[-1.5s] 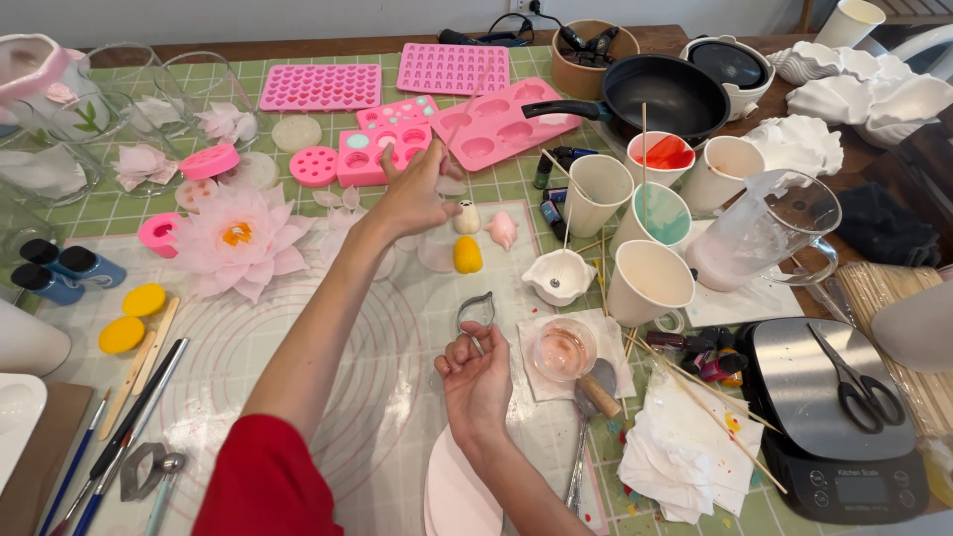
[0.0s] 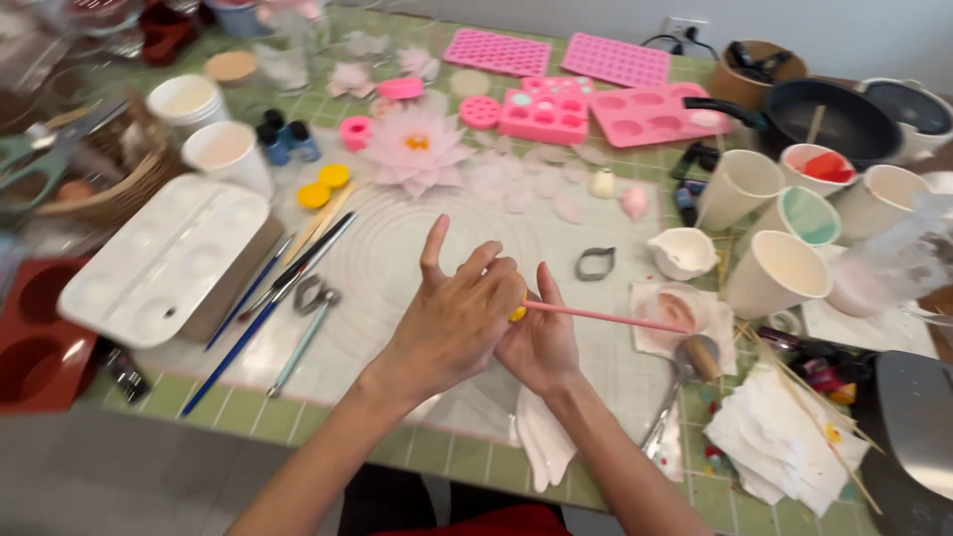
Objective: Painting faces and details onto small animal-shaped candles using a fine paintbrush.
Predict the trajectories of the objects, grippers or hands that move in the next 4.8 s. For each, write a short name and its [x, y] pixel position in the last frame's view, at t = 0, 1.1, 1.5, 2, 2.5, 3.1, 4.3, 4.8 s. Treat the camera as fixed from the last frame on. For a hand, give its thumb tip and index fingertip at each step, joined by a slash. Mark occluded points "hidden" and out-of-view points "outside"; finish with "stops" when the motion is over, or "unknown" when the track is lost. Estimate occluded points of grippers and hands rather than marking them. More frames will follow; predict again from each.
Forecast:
yellow chick-shaped candle: [517, 311] [465, 313] [465, 314] [473, 310] [469, 312] [467, 312] [510, 284] [497, 287]
fine pink paintbrush: [581, 314] [433, 211] [444, 191] [213, 202] [40, 276] [45, 274] [400, 265] [392, 283]
left hand: [508, 307]/[511, 289] [459, 313]/[429, 272] [462, 298]/[427, 263] [217, 194]/[245, 215] [94, 273]/[109, 284] [94, 270]/[112, 281] [458, 265]/[470, 269] [452, 276]/[461, 277]
right hand: [545, 268]/[496, 270] [484, 278]/[442, 287] [482, 279]/[440, 287] [485, 279]/[448, 282] [488, 274]/[446, 284] [488, 272]/[445, 283] [532, 259]/[494, 253] [519, 262]/[482, 258]

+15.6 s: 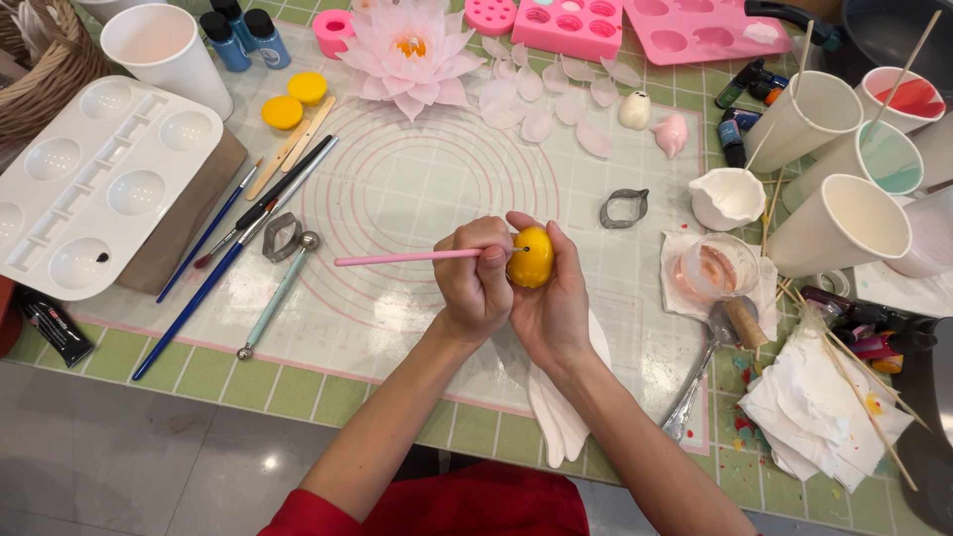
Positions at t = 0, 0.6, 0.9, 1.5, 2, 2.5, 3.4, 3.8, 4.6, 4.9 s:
fine pink paintbrush: [430, 255] [433, 255] [436, 254] [435, 255] [430, 253] [439, 254] [428, 252] [339, 215] outside outside
left hand: [499, 244]/[503, 244] [500, 242]/[504, 242] [502, 241]/[504, 242] [501, 243]/[503, 244] [499, 242]/[501, 243] [503, 242]/[505, 243] [496, 242]/[498, 246] [409, 212]/[431, 217] outside/[21, 272] [40, 249]/[60, 258]
right hand: [559, 227]/[514, 218] [558, 228]/[513, 218] [559, 227]/[513, 218] [559, 228]/[514, 217] [559, 226]/[513, 217] [559, 228]/[514, 216] [558, 227]/[513, 218] [553, 227]/[508, 223] [537, 231]/[499, 229] [536, 234]/[498, 231]

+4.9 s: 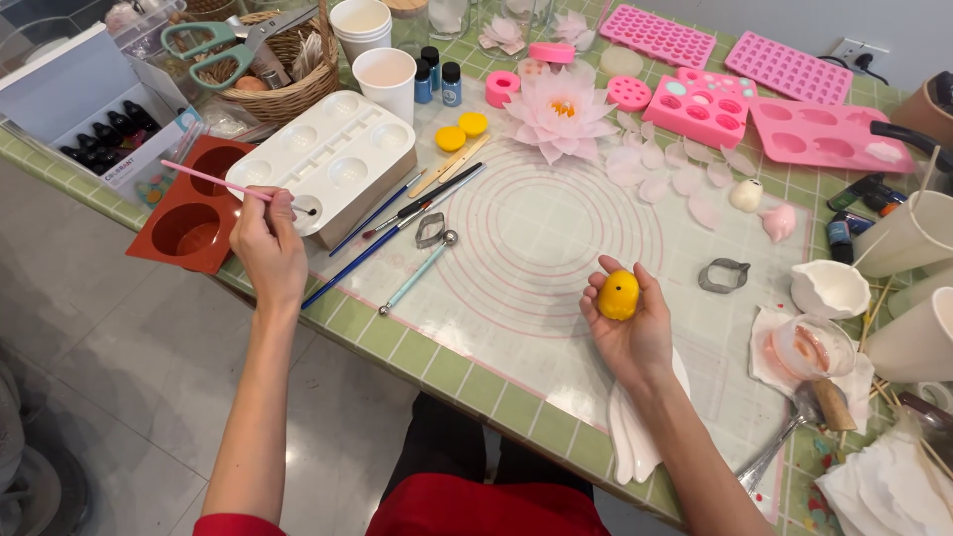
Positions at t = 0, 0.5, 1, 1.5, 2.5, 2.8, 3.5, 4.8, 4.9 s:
yellow chick-shaped candle: [619, 295] [618, 295] [621, 291] [636, 286] stops
fine pink paintbrush: [237, 188] [236, 186] [379, 205] [529, 253] [549, 274] [554, 275] stops
left hand: [282, 190]/[287, 201] [283, 187]/[287, 197] [446, 205]/[442, 205] [609, 244]/[598, 247] [628, 265]/[619, 269] [630, 267]/[621, 269] stops
right hand: [639, 269]/[605, 260] [640, 268]/[605, 260] [649, 271]/[611, 255] [667, 268]/[630, 248] stops

